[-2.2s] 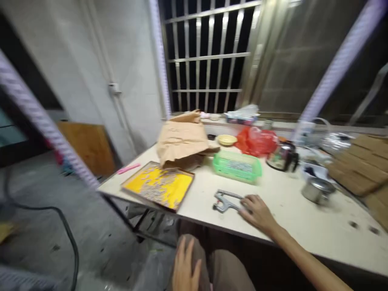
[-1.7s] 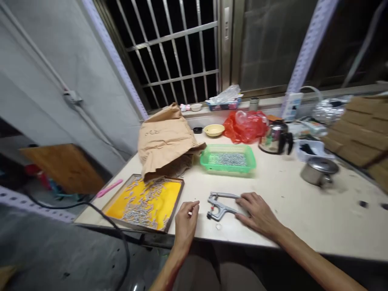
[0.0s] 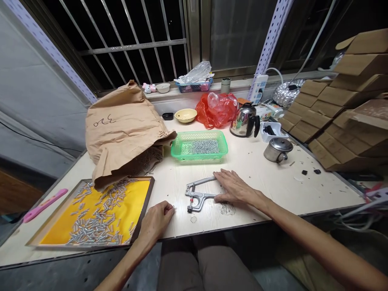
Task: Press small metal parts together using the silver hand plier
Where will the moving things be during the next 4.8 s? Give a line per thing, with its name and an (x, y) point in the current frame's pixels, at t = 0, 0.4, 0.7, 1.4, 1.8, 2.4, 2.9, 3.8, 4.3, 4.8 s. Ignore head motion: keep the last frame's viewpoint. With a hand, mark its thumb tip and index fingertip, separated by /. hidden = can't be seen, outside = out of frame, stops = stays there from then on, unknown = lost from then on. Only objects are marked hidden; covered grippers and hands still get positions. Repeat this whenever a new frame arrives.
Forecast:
silver hand plier: (199, 195) (207, 188) (211, 189) (197, 187) (197, 195) stops
small metal pin: (174, 209) (171, 200) (171, 200) (171, 200) (171, 200) (171, 200) (183, 199) (199, 198) (199, 204) (199, 209)
left hand: (170, 209)/(170, 213) (206, 197)/(207, 181) (207, 195)/(213, 184) (211, 194)/(215, 189) (220, 209)/(223, 203) (177, 192)/(181, 190) (169, 168)/(172, 170) (193, 198)/(190, 204) (191, 205)/(191, 213) (191, 205)/(189, 211)
right hand: (215, 200)/(213, 174) (216, 200)/(215, 181) (217, 196)/(216, 185) (215, 193)/(217, 183) (216, 173)/(216, 175) unknown

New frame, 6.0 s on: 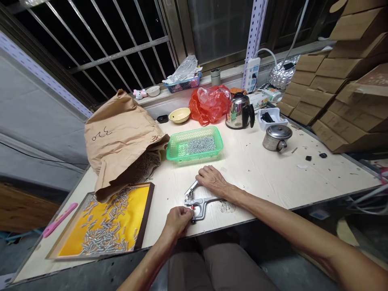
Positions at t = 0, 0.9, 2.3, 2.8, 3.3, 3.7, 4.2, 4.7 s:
silver hand plier: (198, 201) (198, 200) (199, 200) (199, 201) (199, 201) (209, 198) (212, 193) (198, 194)
left hand: (195, 209)/(191, 218) (198, 209)/(191, 216) (200, 210)/(191, 217) (202, 209)/(192, 217) (199, 208)/(189, 218) (209, 208)/(211, 186) (213, 196)/(210, 192) (213, 201)/(212, 189)
right hand: (199, 179)/(200, 179) (199, 181)/(200, 180) (201, 189)/(201, 180) (210, 206)/(204, 180) (210, 203)/(209, 190) (215, 207)/(208, 185) (217, 195)/(218, 190) (217, 197)/(214, 185)

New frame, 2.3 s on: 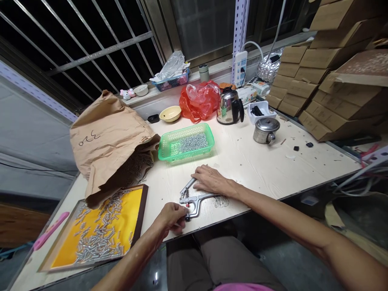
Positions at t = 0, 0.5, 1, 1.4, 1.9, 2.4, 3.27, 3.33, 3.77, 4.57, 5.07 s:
silver hand plier: (193, 199) (193, 200) (193, 200) (203, 196) (205, 191) (191, 193) (194, 193) (193, 194) (191, 206) (191, 206) (193, 203)
small metal pin: hidden hidden hidden hidden hidden hidden hidden hidden hidden (136, 215) (187, 213)
left hand: (194, 209)/(185, 216) (195, 208)/(186, 216) (193, 206)/(184, 218) (204, 206)/(204, 184) (206, 194)/(204, 190) (206, 198)/(205, 186) (199, 255)/(205, 245) (168, 249)/(175, 237) (112, 229)/(121, 228) (136, 216)/(138, 217) (187, 208)/(186, 213)
right hand: (194, 188)/(194, 179) (204, 203)/(197, 178) (204, 201)/(202, 188) (209, 204)/(201, 183) (211, 192)/(211, 187) (211, 194)/(208, 183) (188, 216)/(191, 218) (187, 213)/(188, 218) (176, 148)/(167, 142) (212, 205)/(208, 206) (215, 199)/(213, 205)

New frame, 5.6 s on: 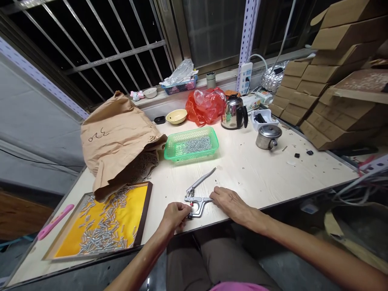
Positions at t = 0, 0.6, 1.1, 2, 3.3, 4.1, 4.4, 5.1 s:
silver hand plier: (198, 199) (198, 198) (197, 198) (209, 194) (196, 198) (194, 205) (194, 205) (195, 201)
left hand: (194, 206)/(190, 214) (192, 206)/(187, 215) (194, 204)/(187, 215) (207, 200)/(209, 192) (217, 242)/(225, 235) (121, 209)/(124, 214) (119, 212)/(124, 214) (189, 207)/(185, 213)
right hand: (217, 200)/(215, 203) (215, 206)/(206, 176) (214, 203)/(212, 186) (214, 202)/(214, 193) (190, 214)/(191, 218) (193, 171)/(187, 164) (211, 209)/(204, 205) (210, 203)/(208, 205)

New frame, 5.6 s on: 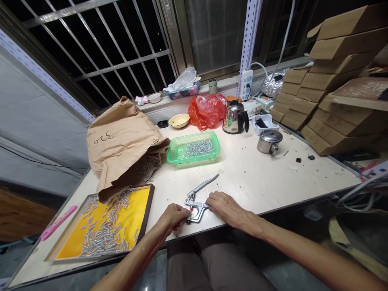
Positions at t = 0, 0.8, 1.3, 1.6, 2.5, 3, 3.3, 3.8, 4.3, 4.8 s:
silver hand plier: (198, 204) (198, 205) (198, 205) (197, 205) (206, 198) (207, 197) (195, 200) (196, 208) (197, 205) (197, 205)
small metal pin: (190, 213) (191, 215) (191, 215) (190, 216) hidden hidden hidden hidden (182, 172) hidden
left hand: (194, 211)/(185, 219) (190, 214)/(184, 219) (194, 215)/(185, 222) (196, 212)/(185, 221) (208, 201)/(207, 192) (207, 198)/(206, 194) (213, 211)/(215, 199) (223, 227)/(225, 216) (122, 237)/(123, 242) (125, 228)/(124, 234)
right hand: (212, 206)/(211, 209) (206, 194)/(205, 185) (210, 213)/(202, 183) (209, 211)/(203, 187) (213, 202)/(213, 193) (211, 199)/(213, 193) (214, 186)/(213, 184) (192, 210)/(194, 212) (184, 172)/(181, 174) (206, 203)/(206, 202)

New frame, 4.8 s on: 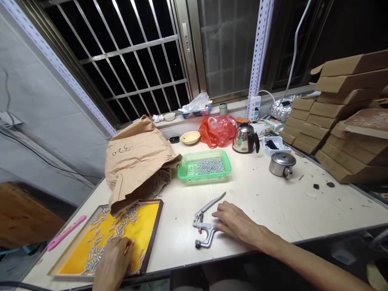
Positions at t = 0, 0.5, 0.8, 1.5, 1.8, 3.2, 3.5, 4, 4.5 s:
silver hand plier: (206, 225) (206, 225) (206, 225) (209, 224) (209, 223) (218, 219) (223, 218) (220, 215) (207, 225)
left hand: (134, 243)/(132, 250) (187, 229)/(187, 236) (185, 232)/(189, 239) (204, 229)/(198, 240) (206, 230)/(196, 240) (216, 230)/(217, 207) (221, 223)/(222, 215) (220, 219)/(221, 212) (237, 240)/(237, 224)
right hand: (217, 225)/(218, 223) (226, 226)/(225, 230) (227, 227)/(225, 230) (227, 227)/(224, 230) (224, 231)/(223, 225) (231, 234)/(228, 214) (229, 225)/(229, 216) (228, 220)/(227, 211) (218, 198)/(216, 198)

